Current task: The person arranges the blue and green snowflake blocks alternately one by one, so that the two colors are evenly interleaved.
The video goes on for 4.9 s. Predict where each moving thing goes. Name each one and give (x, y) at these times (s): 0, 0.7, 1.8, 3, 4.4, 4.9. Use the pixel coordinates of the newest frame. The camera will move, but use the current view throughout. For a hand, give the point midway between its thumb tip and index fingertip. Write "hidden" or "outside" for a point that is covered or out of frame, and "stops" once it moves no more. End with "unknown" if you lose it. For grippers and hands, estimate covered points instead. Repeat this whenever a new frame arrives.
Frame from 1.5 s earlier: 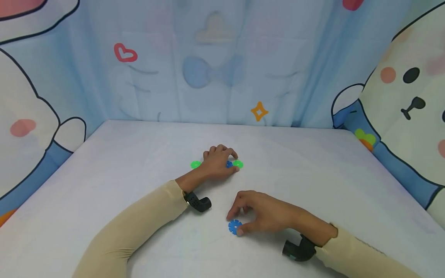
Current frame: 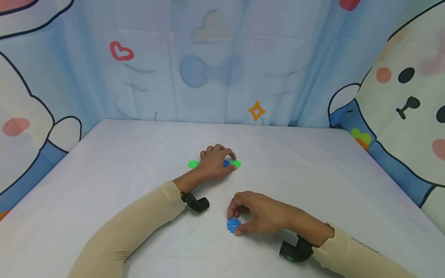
blue snowflake block: (234, 225) (234, 224) (234, 227) (249, 168) (246, 163) hidden
right hand: (245, 223) (243, 224) (245, 225) (260, 167) (256, 163) unknown

